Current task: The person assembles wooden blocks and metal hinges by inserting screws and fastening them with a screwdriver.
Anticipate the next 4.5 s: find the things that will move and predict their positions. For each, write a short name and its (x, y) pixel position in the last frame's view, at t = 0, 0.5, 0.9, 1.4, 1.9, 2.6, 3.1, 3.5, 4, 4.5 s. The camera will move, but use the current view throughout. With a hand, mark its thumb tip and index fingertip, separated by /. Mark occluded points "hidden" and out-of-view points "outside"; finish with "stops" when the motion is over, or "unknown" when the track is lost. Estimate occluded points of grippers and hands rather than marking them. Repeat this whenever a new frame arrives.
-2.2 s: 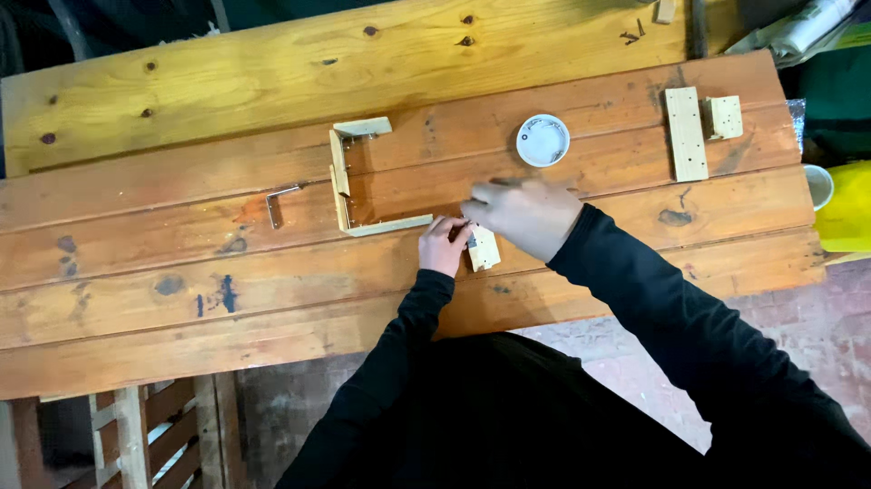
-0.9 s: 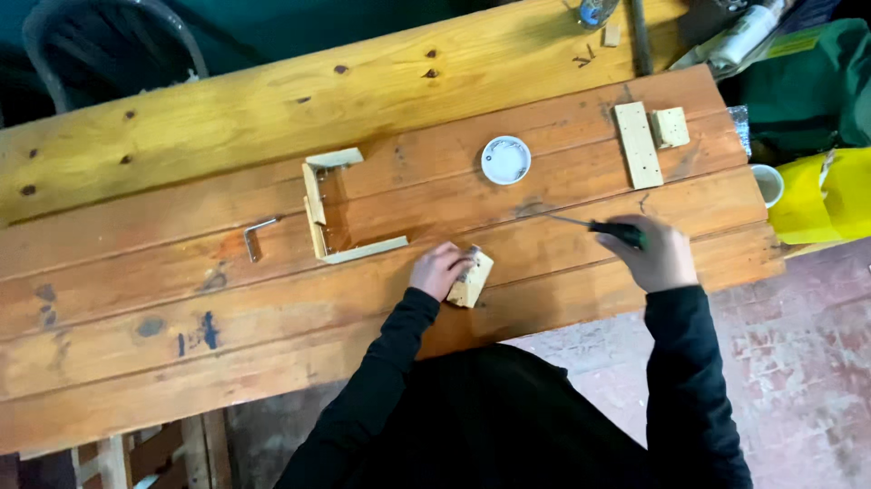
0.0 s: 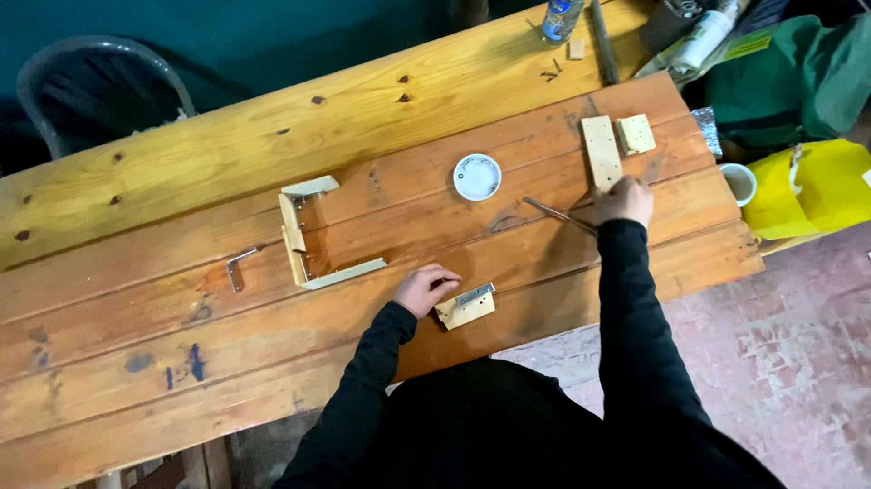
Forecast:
short wooden block with metal bracket: (467, 307) (467, 307) (467, 307) (470, 304) (429, 314) (413, 275) (407, 272) (413, 274) stops
long wooden block with holes: (602, 155) (463, 254) (457, 264) stops
left hand: (458, 284)/(459, 278) (421, 294)/(417, 266) (424, 298)/(417, 286) (463, 333)/(440, 293) (437, 339)/(418, 302) (419, 292)/(403, 259) (413, 287)/(395, 255) (422, 289)/(399, 266) (458, 297)/(439, 269) (454, 287)/(432, 259)
right hand: (598, 190)/(614, 193) (496, 270)/(500, 237) (497, 269)/(483, 243) (482, 283)/(485, 268) (469, 290)/(469, 279) (449, 266)/(447, 255) (448, 263)/(447, 255) (445, 265)/(449, 257) stops

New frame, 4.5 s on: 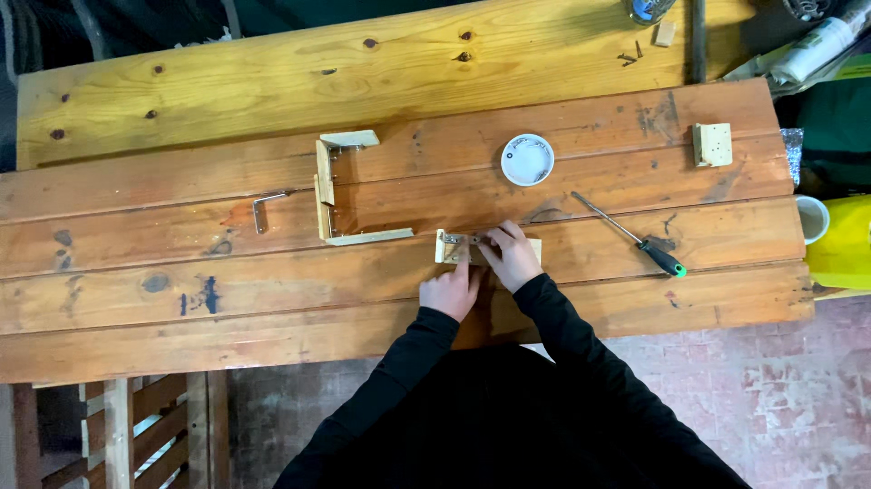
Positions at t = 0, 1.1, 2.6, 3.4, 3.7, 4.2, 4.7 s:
short wooden block with metal bracket: (442, 246) (445, 247) (444, 246) (442, 223) stops
long wooden block with holes: (490, 251) (494, 253) (488, 253) (461, 280) stops
left hand: (480, 273)/(463, 239) (481, 264)/(468, 254) (472, 263)/(465, 243) (460, 256)/(460, 250) stops
right hand: (480, 243)/(487, 241) (525, 164)/(524, 161) (508, 239)/(506, 231) (474, 259)/(470, 256) stops

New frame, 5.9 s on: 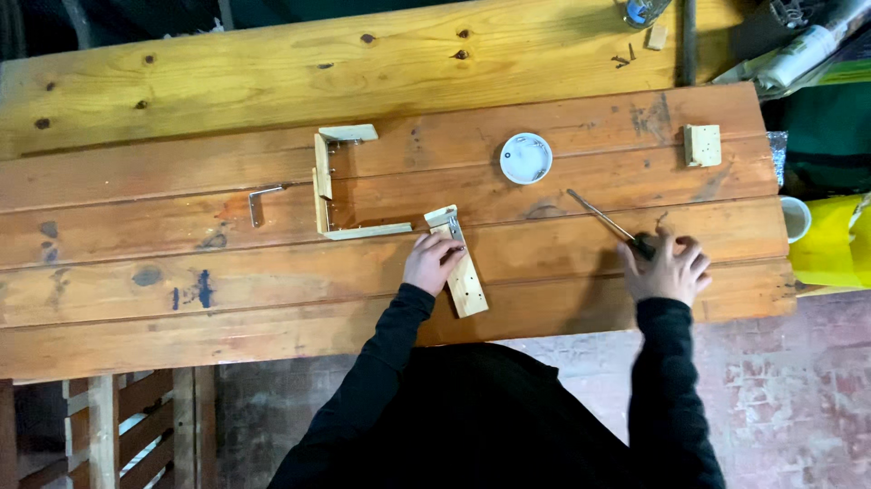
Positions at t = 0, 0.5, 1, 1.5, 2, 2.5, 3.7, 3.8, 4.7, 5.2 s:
screwdriver with black and green handle: (625, 234) (623, 254) (497, 235) (489, 233) (488, 234) (476, 228) (454, 243) (452, 243) (457, 242) (460, 238)
right hand: (620, 250)/(662, 233) (611, 256)/(632, 237) (492, 234)/(506, 218) (485, 235)/(495, 218) (489, 235)/(498, 223) (466, 231)/(483, 214) (468, 242)/(481, 245) (467, 247)/(479, 252) (454, 247)/(463, 228) (481, 234)/(479, 246)

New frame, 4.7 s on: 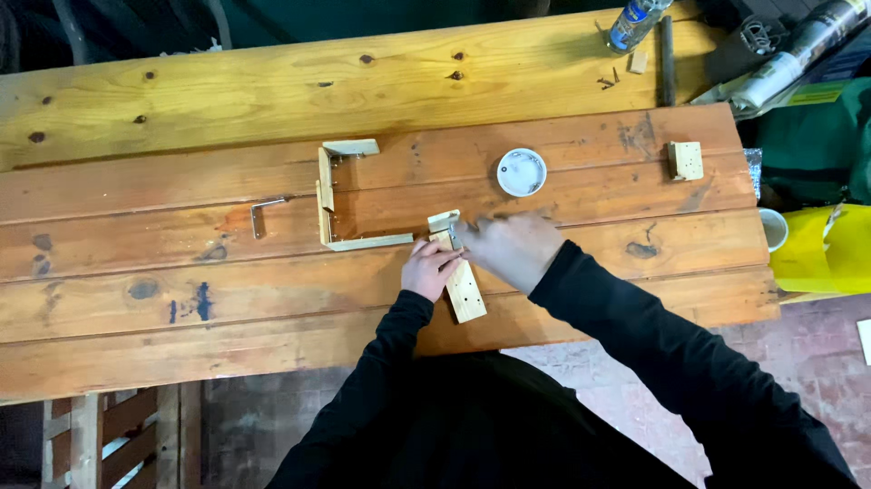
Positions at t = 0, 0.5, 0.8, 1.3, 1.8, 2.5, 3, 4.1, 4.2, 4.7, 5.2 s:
screwdriver with black and green handle: (467, 247) (468, 240) (470, 234) (464, 239) hidden hidden (480, 240) (558, 241) (558, 239) (558, 212) (558, 212)
left hand: (458, 261)/(461, 255) (458, 262)/(460, 255) (457, 260)/(459, 254) (458, 260)/(460, 254) (449, 266)/(449, 257) (451, 263)/(444, 260) (459, 261)/(458, 254) (461, 260)/(464, 244) (464, 263)/(464, 244) (471, 268)/(461, 247) (470, 267)/(460, 251)
right hand: (461, 253)/(471, 235) (486, 242)/(485, 253) (494, 230)/(486, 237) (486, 245)/(482, 258) (469, 251)/(469, 263) (453, 244)/(464, 248) (484, 230)/(492, 228) (568, 254)/(574, 244) (560, 265)/(567, 237) (512, 187)/(512, 187) (514, 186)/(514, 188)

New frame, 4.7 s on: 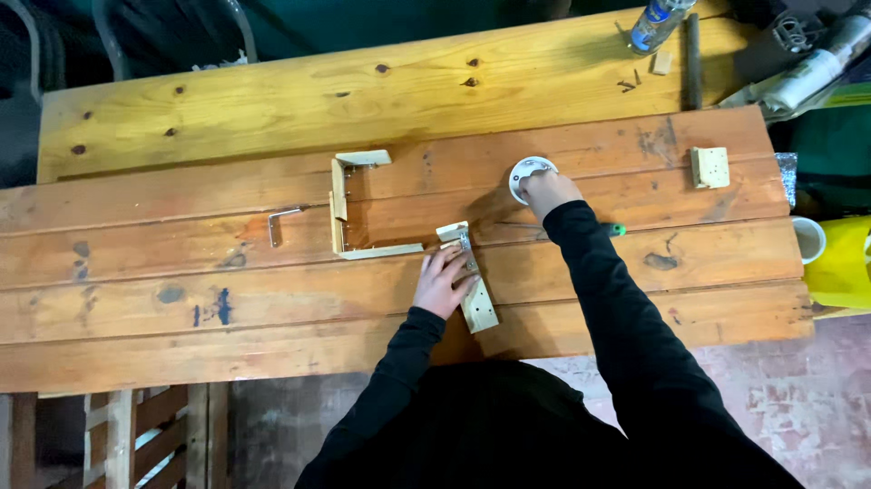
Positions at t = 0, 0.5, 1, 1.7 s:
small screw: hidden hidden (510, 188) (466, 246)
right hand: (523, 194)/(522, 194) (524, 193)/(525, 195) (512, 192)/(510, 189) (470, 244)/(481, 231)

